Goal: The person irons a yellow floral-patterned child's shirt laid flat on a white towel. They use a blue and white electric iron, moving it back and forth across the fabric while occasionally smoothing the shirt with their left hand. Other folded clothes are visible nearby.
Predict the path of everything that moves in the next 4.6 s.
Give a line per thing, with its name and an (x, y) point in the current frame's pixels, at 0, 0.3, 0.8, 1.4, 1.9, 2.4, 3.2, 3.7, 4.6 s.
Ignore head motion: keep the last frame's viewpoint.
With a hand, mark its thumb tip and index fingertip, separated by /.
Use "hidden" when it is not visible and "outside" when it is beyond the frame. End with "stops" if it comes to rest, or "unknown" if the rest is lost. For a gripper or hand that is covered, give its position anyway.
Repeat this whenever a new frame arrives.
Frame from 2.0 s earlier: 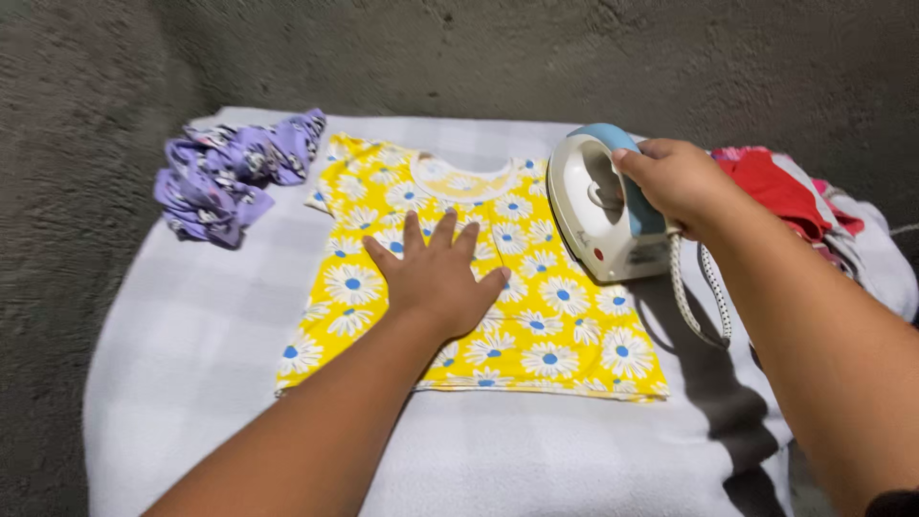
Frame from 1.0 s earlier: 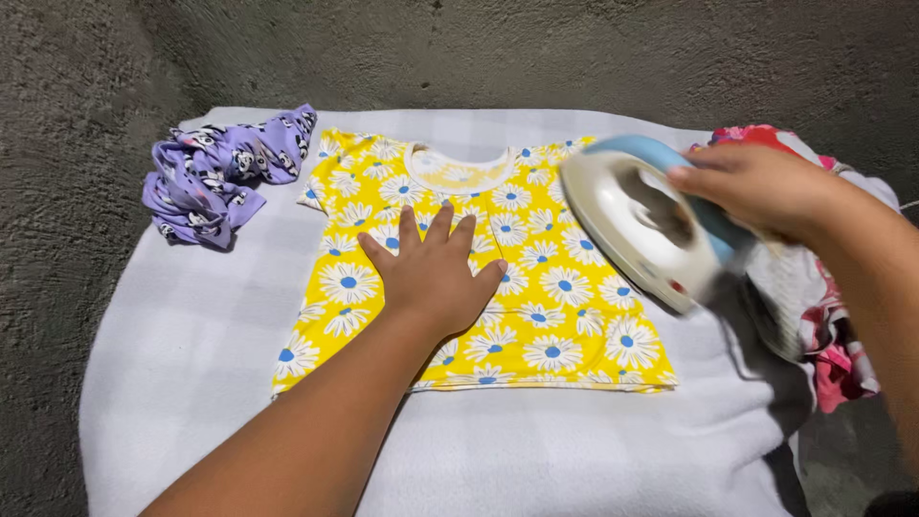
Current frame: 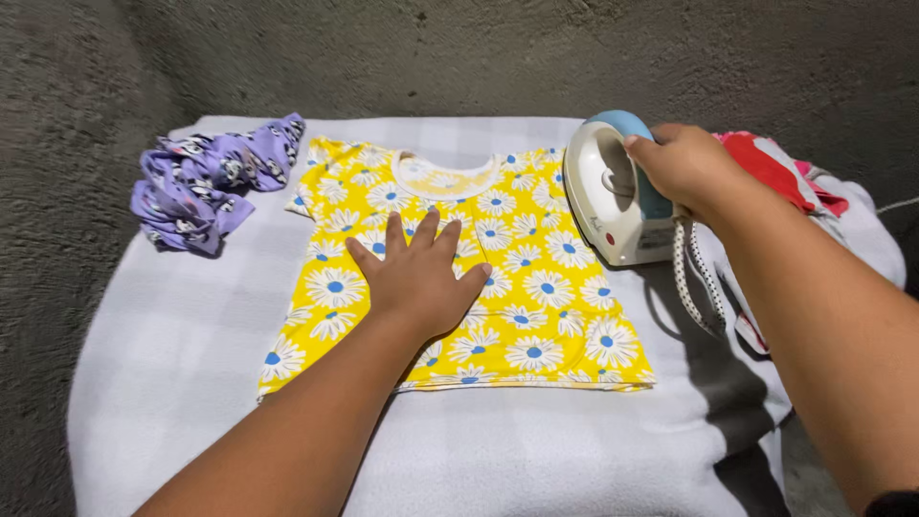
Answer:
blue and white electric iron: (620, 190) (640, 235) (619, 201) (613, 187) (616, 195) (604, 251) (581, 207) (618, 225) (611, 186)
right hand: (627, 142)/(639, 153) (648, 193)/(659, 201) (627, 153)/(628, 168) (619, 139)/(627, 152) (622, 148)/(629, 162) (627, 212)/(621, 220) (584, 161)/(599, 168) (631, 184)/(635, 192) (610, 137)/(631, 151)

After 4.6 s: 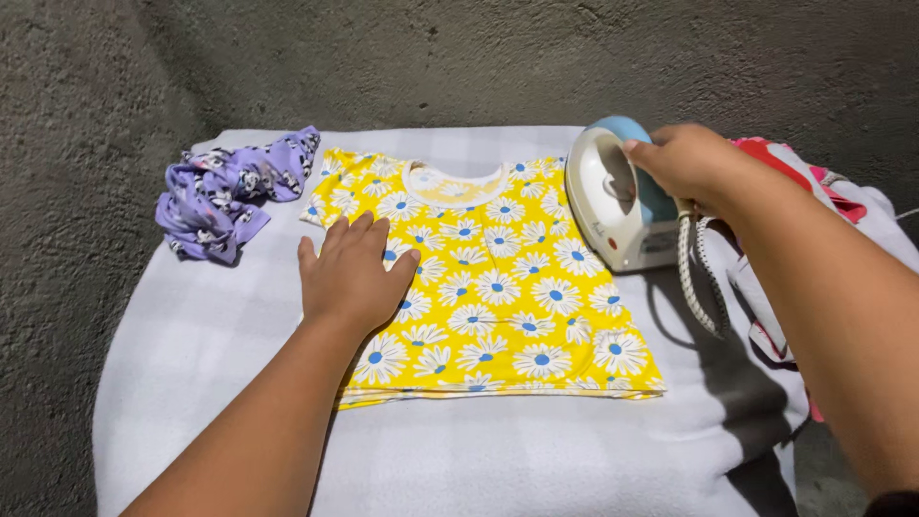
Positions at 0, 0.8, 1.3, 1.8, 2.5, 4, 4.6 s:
blue and white electric iron: (625, 195) (656, 237) (548, 234) (575, 249) (589, 247) (499, 207) (449, 228)
left hand: (412, 259)/(383, 222) (512, 305)/(488, 249) (462, 281)/(428, 232) (466, 284)/(431, 235) (463, 286)/(430, 238) (367, 208)/(354, 197) (348, 175)/(361, 173)
right hand: (623, 147)/(644, 160) (666, 200)/(681, 213) (557, 197)/(558, 203) (584, 213)/(596, 218) (596, 202)/(603, 204) (508, 173)/(502, 150) (473, 198)/(446, 168)

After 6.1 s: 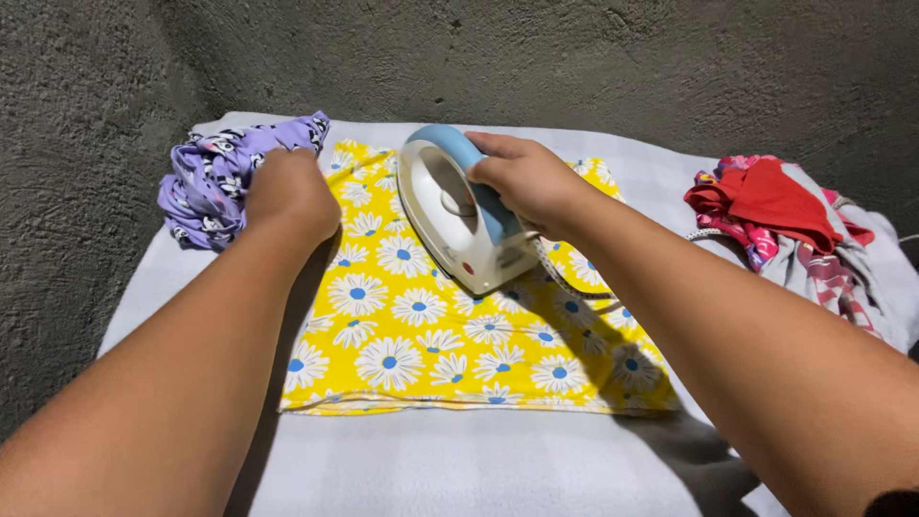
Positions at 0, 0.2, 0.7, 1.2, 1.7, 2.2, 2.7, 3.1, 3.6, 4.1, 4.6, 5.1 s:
blue and white electric iron: (461, 207) (468, 223) (451, 199) (477, 249) (535, 267) (557, 217) (610, 205) (644, 250) (657, 247) (649, 206) (663, 203) (623, 247)
left hand: (316, 187)/(310, 172) (346, 170)/(346, 162) (357, 175)/(347, 138) (366, 231)/(339, 195) (379, 244)/(343, 202) (484, 286)/(434, 224) (486, 288)/(436, 224) (481, 288)/(433, 227) (479, 284)/(431, 223) (480, 288)/(433, 227) (480, 288)/(437, 225) (317, 328)/(267, 328)
right hand: (473, 175)/(455, 145) (473, 189)/(452, 159) (461, 167)/(449, 136) (498, 221)/(470, 183) (556, 239)/(535, 199) (572, 179)/(554, 154) (622, 167)/(614, 144) (674, 221)/(664, 196) (677, 210)/(667, 188) (667, 170)/(665, 152) (684, 173)/(674, 177) (647, 199)/(630, 201)

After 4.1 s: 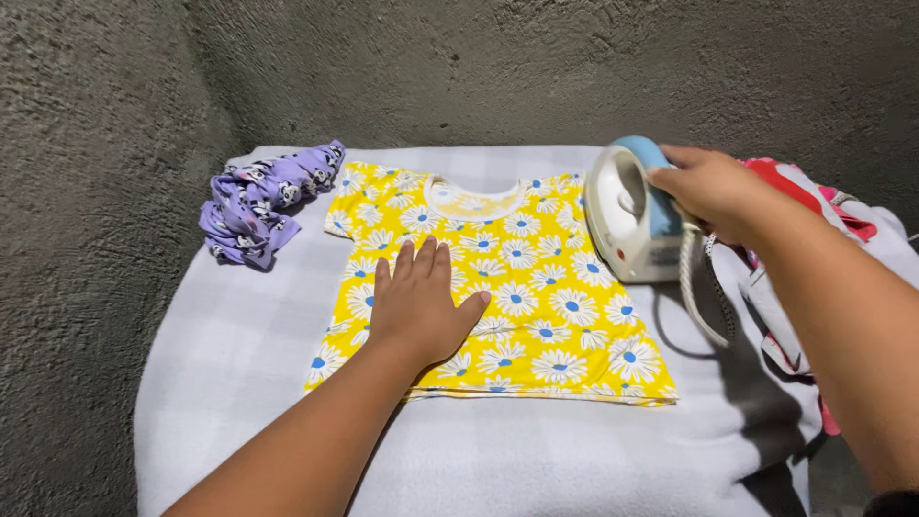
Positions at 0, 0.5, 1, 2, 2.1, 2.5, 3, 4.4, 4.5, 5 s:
blue and white electric iron: (640, 210) (654, 206) (615, 250) (462, 343) (493, 344) (459, 358) (666, 331) (652, 220) (655, 229) (633, 198)
left hand: (484, 296)/(438, 243) (484, 297)/(441, 241) (337, 342)/(291, 345) (304, 379)/(300, 376) (302, 377)/(297, 378) (302, 377)/(299, 377) (314, 374)/(301, 378) (603, 298)/(618, 279) (532, 279)/(528, 253) (545, 365)/(521, 282)
right hand: (653, 175)/(652, 158) (671, 176)/(663, 180) (631, 204)/(618, 207) (483, 307)/(461, 316) (509, 304)/(477, 315) (470, 312)/(450, 328) (702, 303)/(659, 290) (654, 177)/(648, 189) (660, 187)/(657, 192) (635, 158)/(637, 170)

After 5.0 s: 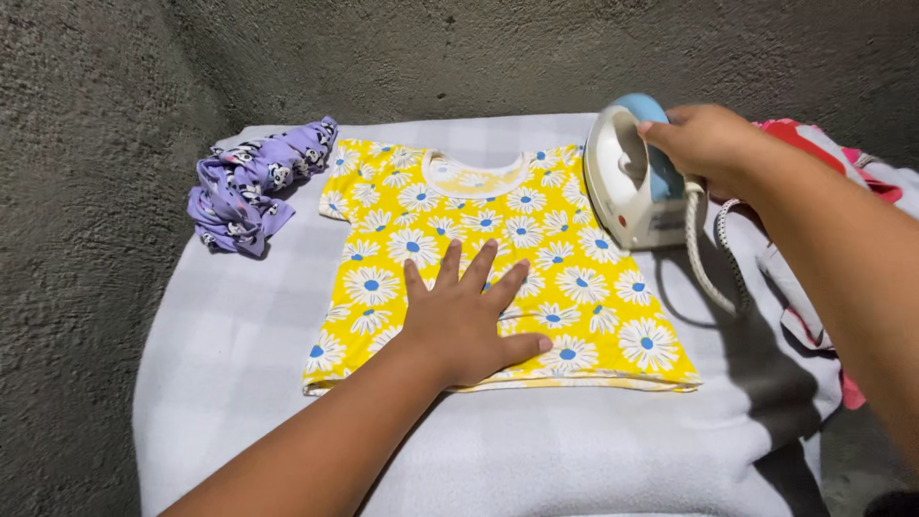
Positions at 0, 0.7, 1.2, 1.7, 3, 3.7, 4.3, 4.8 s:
blue and white electric iron: (639, 172) (632, 240) (613, 228) (633, 265) (629, 299) (628, 309) (664, 296) (535, 234)
left hand: (548, 346)/(523, 263) (539, 405)/(544, 370) (386, 258)/(343, 253) (413, 280)/(394, 261) (374, 302)/(355, 253) (329, 312)/(317, 271) (346, 298)/(326, 253) (452, 272)/(424, 229)
right hand: (642, 130)/(643, 144) (646, 192)/(639, 202) (607, 176)/(619, 186) (645, 226)/(644, 239) (663, 275)/(619, 265) (659, 283)/(610, 285) (680, 263)/(654, 256) (528, 194)/(536, 146)

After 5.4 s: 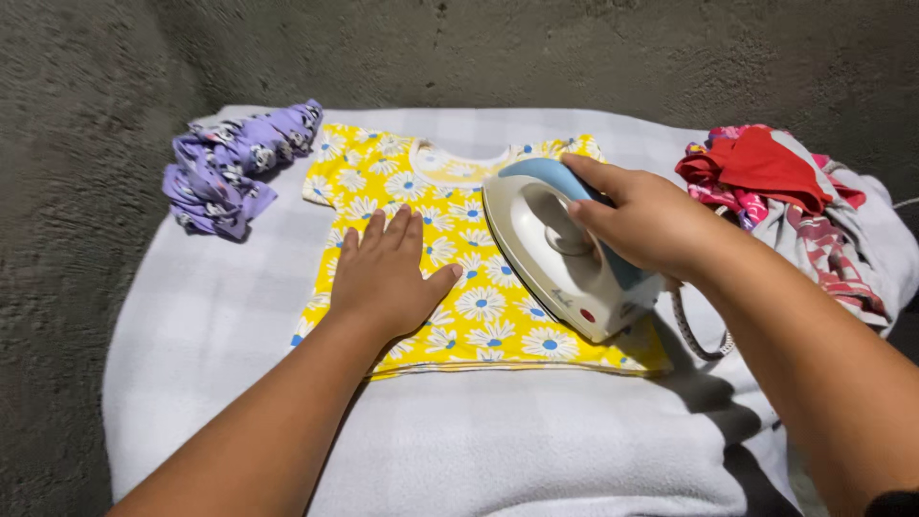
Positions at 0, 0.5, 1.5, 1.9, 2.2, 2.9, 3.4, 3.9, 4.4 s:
blue and white electric iron: (566, 247) (672, 293) (636, 177) (671, 229) (636, 176) (587, 168) (601, 187) (651, 219) (650, 208)
left hand: (455, 271)/(411, 214) (503, 267)/(443, 206) (557, 291)/(522, 224) stops
right hand: (569, 213)/(564, 159) (706, 251)/(687, 208) (654, 138)/(664, 105) (692, 189)/(688, 157) (650, 132)/(647, 146) (608, 118)/(589, 146) (629, 139)/(610, 155) (681, 167)/(659, 189) (685, 162)/(670, 174)

